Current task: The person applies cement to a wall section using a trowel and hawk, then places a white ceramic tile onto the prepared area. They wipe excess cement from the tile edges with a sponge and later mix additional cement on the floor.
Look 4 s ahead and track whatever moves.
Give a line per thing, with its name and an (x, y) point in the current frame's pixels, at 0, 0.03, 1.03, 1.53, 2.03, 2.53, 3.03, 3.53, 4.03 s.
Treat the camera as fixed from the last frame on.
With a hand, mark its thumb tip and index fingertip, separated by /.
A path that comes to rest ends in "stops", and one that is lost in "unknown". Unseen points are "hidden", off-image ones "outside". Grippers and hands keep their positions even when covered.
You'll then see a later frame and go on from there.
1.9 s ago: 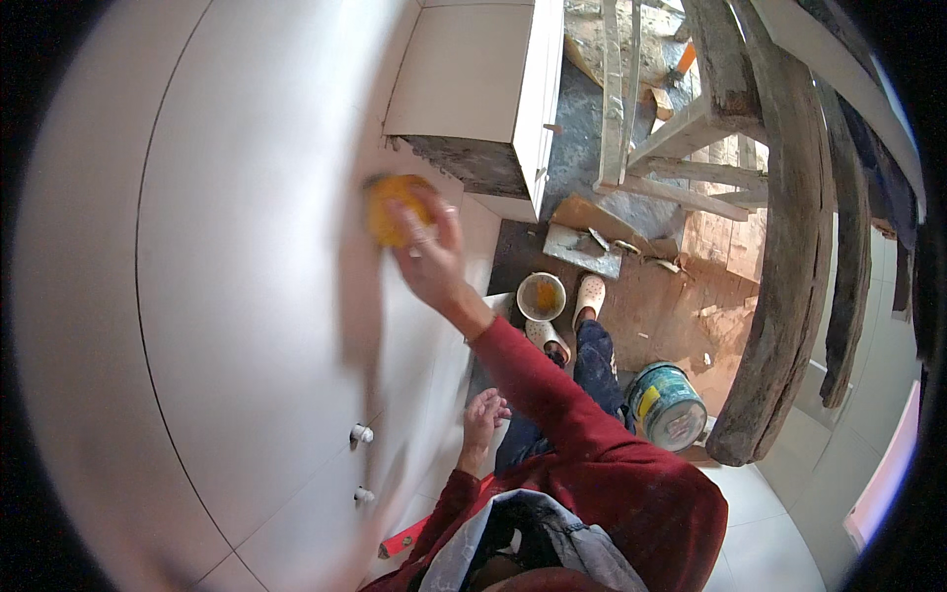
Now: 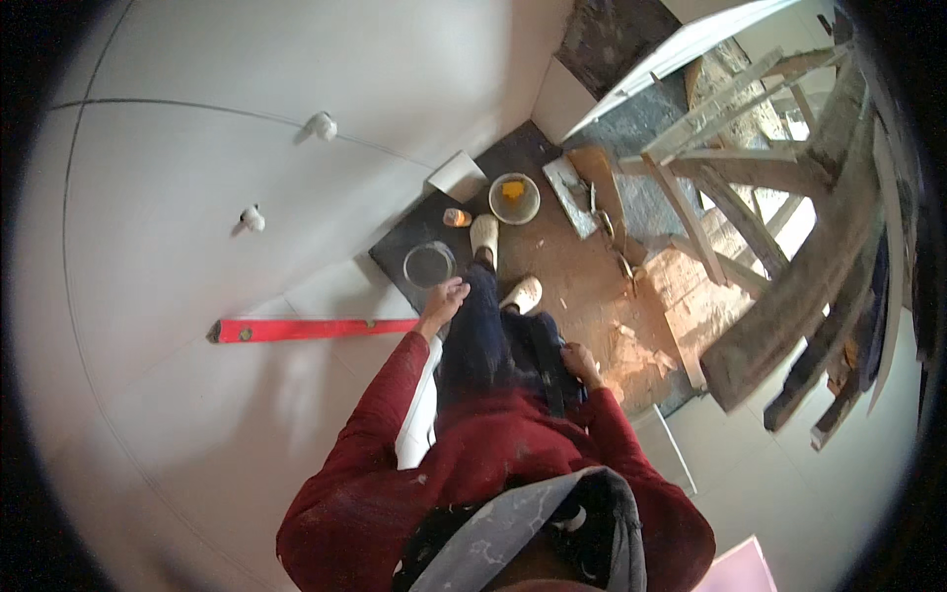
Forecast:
white ceramic tile: (459, 176) (459, 176) (461, 176) (480, 177) (543, 144) (550, 119) (550, 126) (552, 124) (561, 117)
left hand: (471, 287)/(463, 277) (466, 273)/(459, 266) (444, 183)/(442, 188) (453, 196)/(453, 188) (524, 130)/(518, 127) (531, 100)/(531, 92) (535, 107)/(533, 100) (537, 105)/(534, 98) (539, 95)/(540, 78)
right hand: (563, 347)/(568, 343) (562, 342)/(567, 338) (498, 216)/(501, 214) (513, 208)/(526, 183) (546, 185)/(545, 181) (545, 154)/(545, 149) (543, 157)/(545, 155) (543, 155)/(546, 152) (554, 147)/(558, 146)

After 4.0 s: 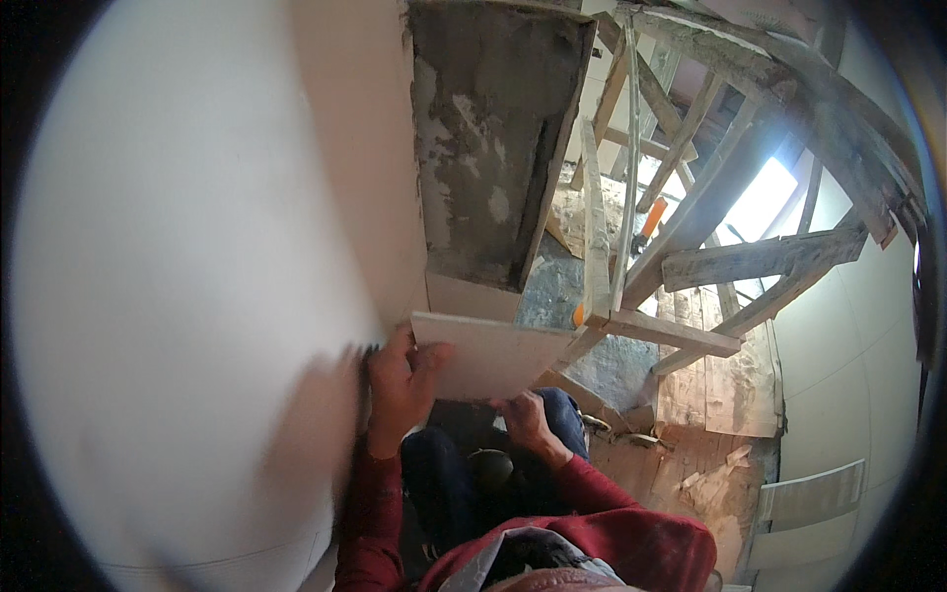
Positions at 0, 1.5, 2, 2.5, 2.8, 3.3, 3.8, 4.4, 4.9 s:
white ceramic tile: (485, 358) (471, 200) (471, 202) (476, 194) (471, 157) (473, 151) (470, 150) (465, 189) (464, 193)
right hand: (495, 401)/(496, 397) (506, 274)/(526, 256) (502, 271)/(530, 266) (506, 268)/(535, 257) (509, 266)/(534, 278) (507, 261)/(526, 273) (509, 263)/(526, 271) (514, 279)/(524, 280) (561, 230)/(563, 231)

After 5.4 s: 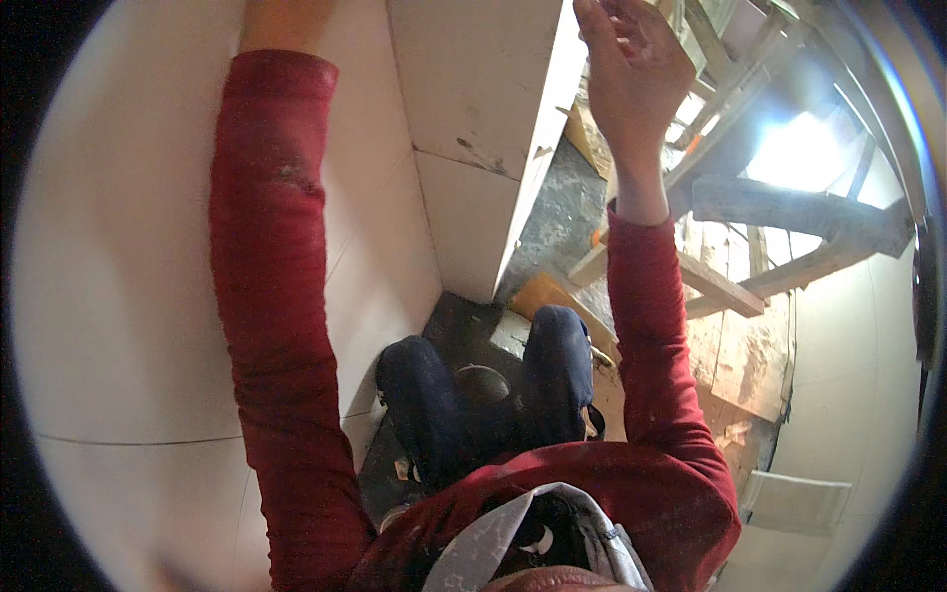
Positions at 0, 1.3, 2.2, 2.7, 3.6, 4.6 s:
white ceramic tile: (473, 77) (485, 15) (476, 50) (486, 76) (481, 22) (493, 5)
right hand: (587, 3)/outside (562, 18)/outside (561, 6)/outside outside (560, 22)/outside (569, 36)/(576, 0)

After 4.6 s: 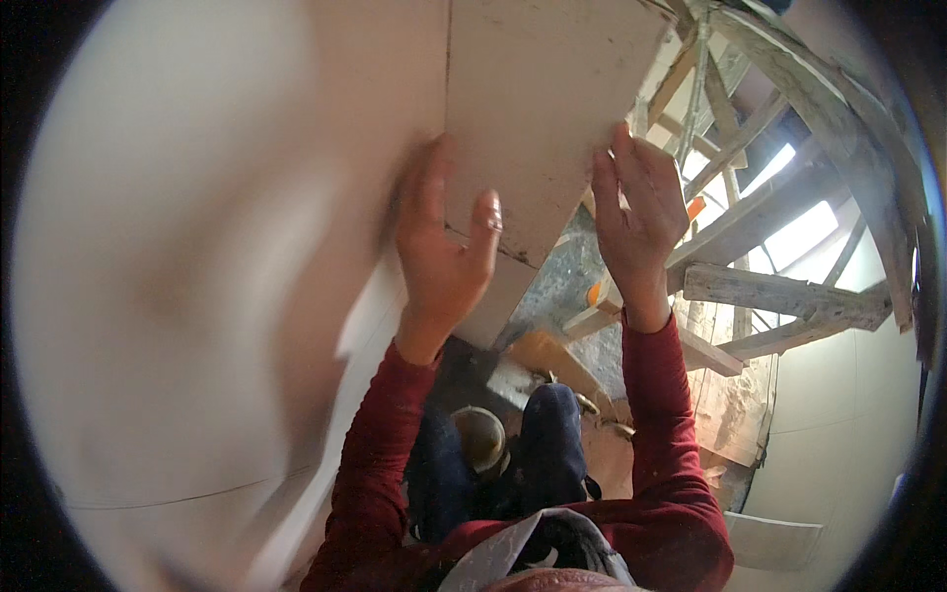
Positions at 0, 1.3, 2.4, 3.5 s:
white ceramic tile: (536, 118) (530, 117) (529, 105) (522, 102)
left hand: (489, 192)/(450, 140) (509, 73)/(465, 10) (622, 124)/outside (609, 126)/outside
right hand: (599, 157)/(613, 125) (570, 213)/(586, 173) (558, 223)/(580, 185) (553, 224)/(577, 184)

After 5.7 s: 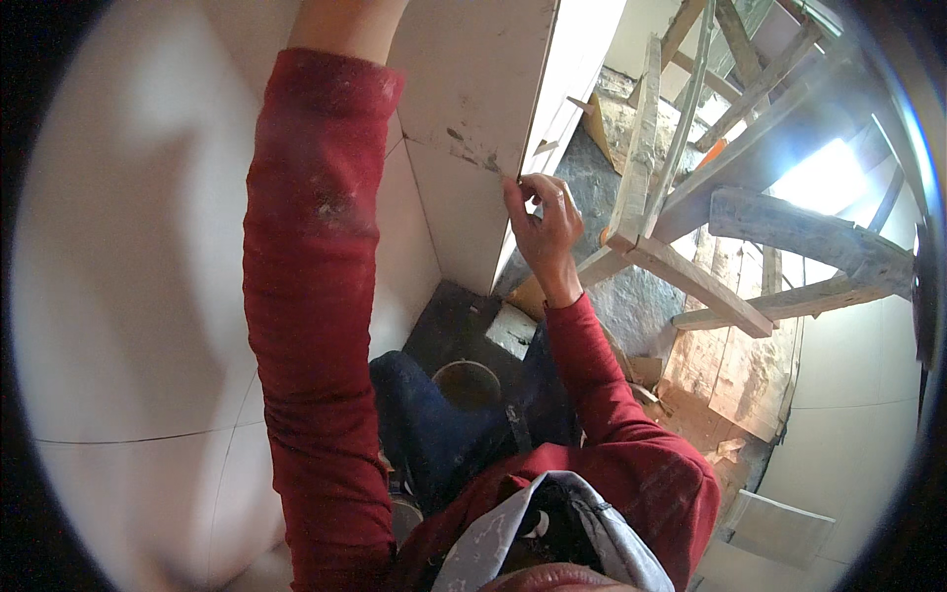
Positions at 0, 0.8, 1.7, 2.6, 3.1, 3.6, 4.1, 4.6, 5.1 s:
white ceramic tile: (473, 74) (468, 49) (475, 10) (499, 12) (454, 84) (440, 89) (415, 82) (413, 93) (374, 104)
right hand: (508, 185)/(525, 176) (510, 174)/(522, 172) (505, 182)/(518, 179) (519, 209)/(532, 207) (523, 217)/(530, 213) (516, 223)/(527, 212) (505, 224)/(518, 217) stops

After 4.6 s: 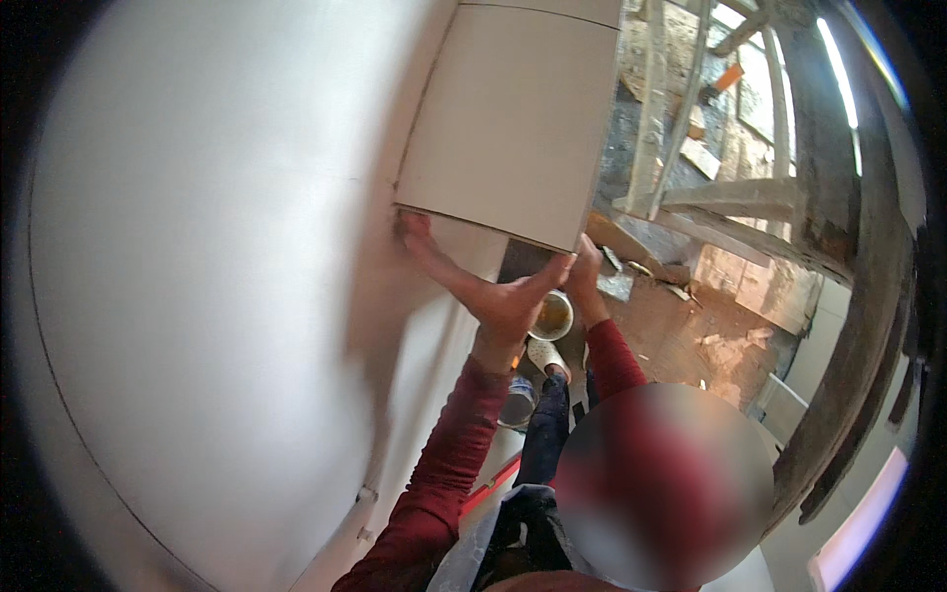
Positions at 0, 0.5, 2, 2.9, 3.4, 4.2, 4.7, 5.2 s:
white ceramic tile: (485, 231) (471, 256) (508, 269) (512, 262) (505, 252) (512, 231) (509, 228) (493, 247)
left hand: (571, 257)/(405, 227) (568, 269)/(402, 242) (580, 281)/(431, 239) (584, 276)/(429, 236) (581, 271)/(423, 231) (579, 259)/(475, 239) (567, 256)/(500, 239) (566, 276)/(513, 258)

